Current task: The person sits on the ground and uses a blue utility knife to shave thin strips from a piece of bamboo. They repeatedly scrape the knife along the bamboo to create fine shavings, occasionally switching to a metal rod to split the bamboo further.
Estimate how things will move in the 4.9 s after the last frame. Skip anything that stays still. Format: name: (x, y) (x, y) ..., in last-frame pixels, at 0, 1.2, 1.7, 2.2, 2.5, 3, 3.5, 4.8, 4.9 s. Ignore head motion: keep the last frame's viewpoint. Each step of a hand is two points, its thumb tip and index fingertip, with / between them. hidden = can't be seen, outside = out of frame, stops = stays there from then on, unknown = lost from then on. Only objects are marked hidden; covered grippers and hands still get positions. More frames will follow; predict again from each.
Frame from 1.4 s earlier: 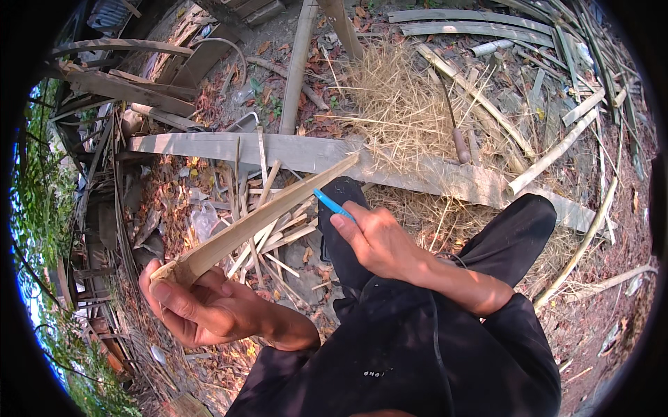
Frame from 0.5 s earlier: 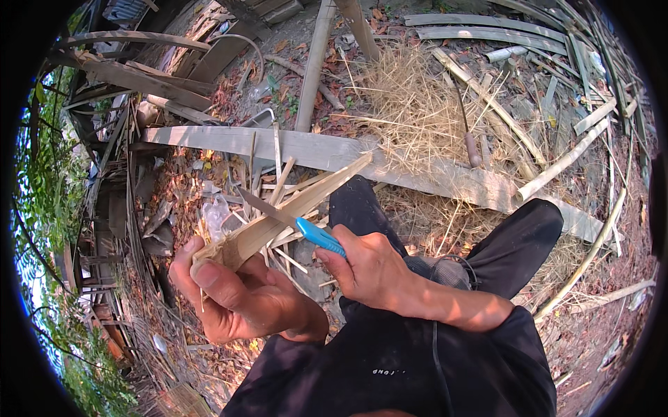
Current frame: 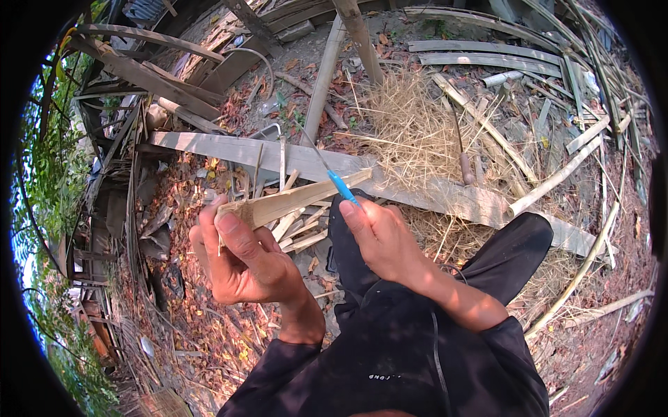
flat bamboo strip: (290, 200) (291, 193) (288, 197) (289, 202) (286, 201) (290, 205) (286, 210) (301, 220) (304, 225)
blue-handled knife: (334, 177) (346, 189) (361, 183) (366, 178) (388, 191) (387, 182) (366, 182) (355, 204) (374, 199)
left hand: (215, 216)/(220, 198) (208, 217)/(220, 200) (193, 226)/(195, 204) (182, 237)/(181, 215) (173, 239)/(178, 218) (178, 253)/(185, 231) (178, 258)/(178, 232) (222, 302)/(219, 272) (225, 307)/(229, 278)
right hand: (349, 217)/(359, 230) (357, 220)/(367, 231) (370, 204)/(376, 216) (375, 194)/(381, 206) (387, 197)/(396, 207) (386, 189)/(393, 198) (370, 200)/(379, 205) (376, 209)/(385, 227) (383, 206)/(391, 225)

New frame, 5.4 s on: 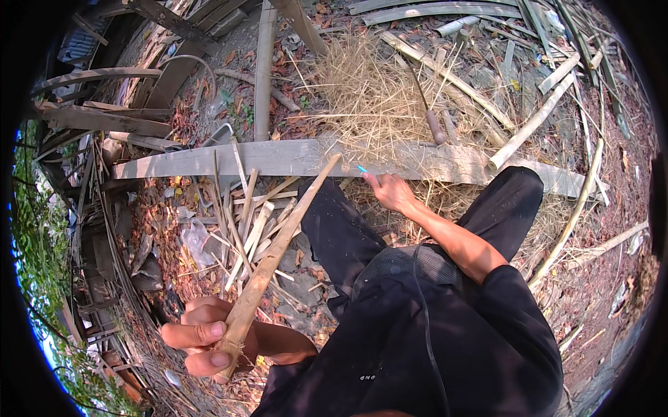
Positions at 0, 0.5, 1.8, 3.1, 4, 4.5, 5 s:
flat bamboo strip: (271, 259) (267, 253) (259, 272) (265, 279) (252, 261) (251, 265) (240, 251)
blue-handled knife: (360, 169) (352, 168) (362, 192) (331, 226) (330, 189) (353, 174) (334, 170)
left hand: (220, 371)/(218, 348) (214, 373)/(214, 347) (209, 367)/(213, 342) (235, 374)/(228, 343) (189, 364)/(179, 326) (207, 372)/(175, 337) (220, 355)/(156, 328)
right hand: (363, 176)/(376, 192) (361, 174)/(372, 181) (358, 197)/(373, 211) (336, 257)/(354, 266) (347, 199)/(357, 206) (349, 184)/(363, 197) (344, 179)/(356, 189)

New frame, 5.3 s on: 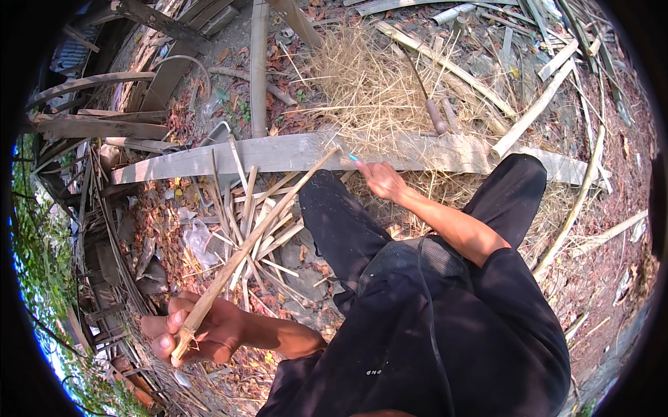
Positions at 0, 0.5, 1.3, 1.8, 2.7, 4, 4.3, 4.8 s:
flat bamboo strip: (241, 253) (233, 236) (228, 246) (239, 244) (242, 251) (236, 261) (234, 256) (233, 254)
blue-handled knife: (353, 157) (335, 153) (330, 157) (327, 155) (350, 157) (335, 176) (335, 175) (311, 186)
left hand: (217, 360)/(163, 338) (146, 335)/(142, 307) (148, 330)/(147, 312) (157, 349)/(161, 310) (173, 355)/(171, 330) (230, 363)/(169, 321) (190, 361)/(169, 320) (200, 361)/(162, 314)
right hand: (355, 170)/(363, 170) (344, 171)/(350, 170) (339, 168)/(352, 167) (344, 166)/(357, 175) (353, 164)/(370, 172) (348, 187)/(363, 197) (352, 189)/(362, 201) (328, 191)/(343, 199)

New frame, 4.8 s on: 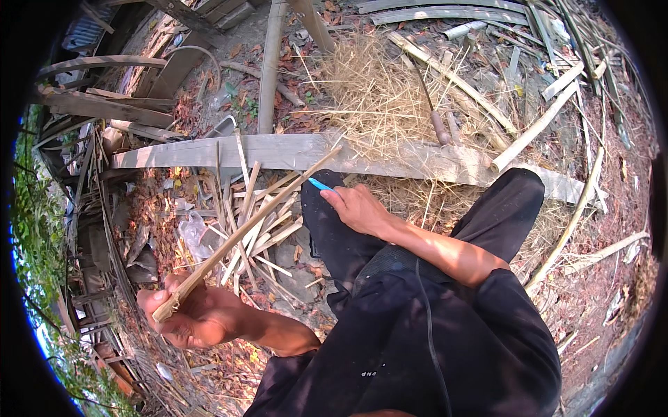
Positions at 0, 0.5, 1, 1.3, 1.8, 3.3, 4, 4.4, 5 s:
blue-handled knife: (315, 183) (343, 172) (343, 158) (360, 162) (344, 160) (340, 161) (347, 145) (357, 162) (338, 180)
left hand: (194, 342)/(157, 291) (165, 336)/(163, 291) (160, 326)/(160, 288) (172, 338)/(163, 290) (152, 326)/(156, 288) (157, 327)/(154, 290) (157, 342)/(156, 305) (169, 344)/(167, 308) (207, 352)/(171, 310)
right hand: (331, 190)/(345, 199) (339, 183)/(351, 190) (352, 177)/(353, 171) (354, 172)/(369, 183) (352, 168)/(363, 181) (354, 169)/(366, 176) (356, 161)/(366, 172) (353, 163)/(366, 171) (343, 189)/(357, 199)

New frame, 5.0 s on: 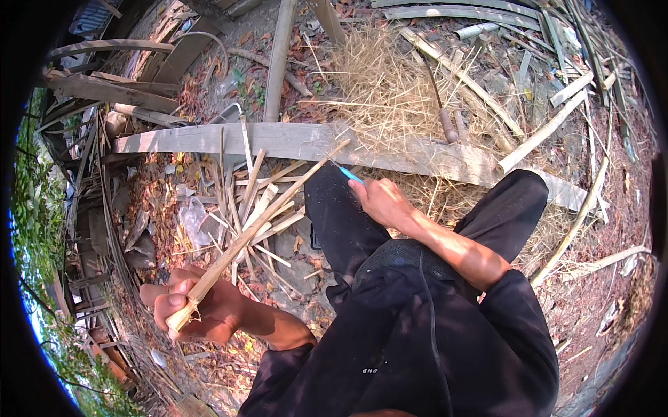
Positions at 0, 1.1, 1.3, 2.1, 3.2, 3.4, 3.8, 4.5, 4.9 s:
flat bamboo strip: (248, 234) (250, 235) (253, 243) (260, 237) (238, 228) (233, 237) (236, 233) (246, 215) (242, 215)
blue-handled knife: (344, 171) (293, 204) (370, 190) (319, 203) (242, 250) (278, 202) (305, 202) (355, 168) (352, 160)
left hand: (205, 343)/(169, 297) (176, 328)/(186, 273) (181, 326)/(185, 277) (182, 326)/(192, 270) (159, 290)/(171, 256) (164, 305)/(171, 259) (159, 301)/(171, 257) (152, 302)/(166, 257) (152, 304)/(163, 260)
right hand: (350, 181)/(362, 192) (323, 225)/(342, 224) (364, 194)/(380, 209) (345, 221)/(364, 231) (296, 277)/(315, 268) (305, 243)/(325, 238) (318, 228)/(341, 234) (353, 178)/(365, 192) (355, 175)/(368, 183)

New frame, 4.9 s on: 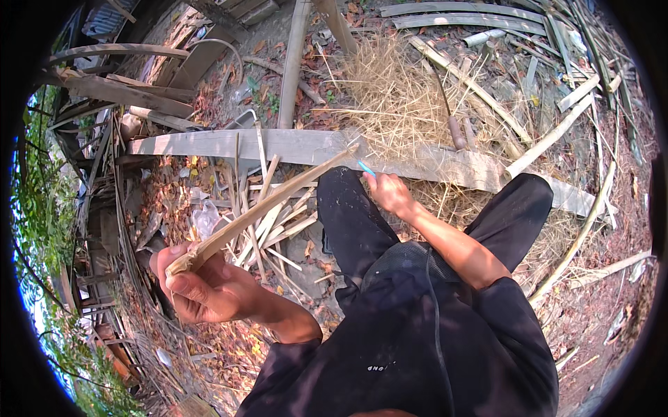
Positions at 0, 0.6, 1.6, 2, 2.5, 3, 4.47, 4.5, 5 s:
flat bamboo strip: (258, 211) (262, 226) (261, 221) (258, 216) (251, 215) (260, 219) (250, 197) (251, 197) (262, 197)
blue-handled knife: (363, 166) (383, 162) (360, 160) (370, 156) (353, 176) (362, 159) (360, 142) (361, 144) (350, 163)
left hand: (168, 289)/(181, 249) (197, 325)/(189, 276) (172, 299)/(183, 261) (168, 297)/(177, 260) (166, 296)/(173, 263) (173, 304)/(178, 263) (136, 252)/(142, 222) (135, 251)/(144, 226) (141, 239)/(162, 238)
right hand: (366, 180)/(378, 188) (386, 170)/(395, 181) (365, 176)/(373, 180) (370, 171)/(382, 177) (352, 191)/(372, 203) (365, 166)/(379, 183) (368, 157)/(372, 162) (369, 159)/(374, 164) (360, 177)/(371, 178)

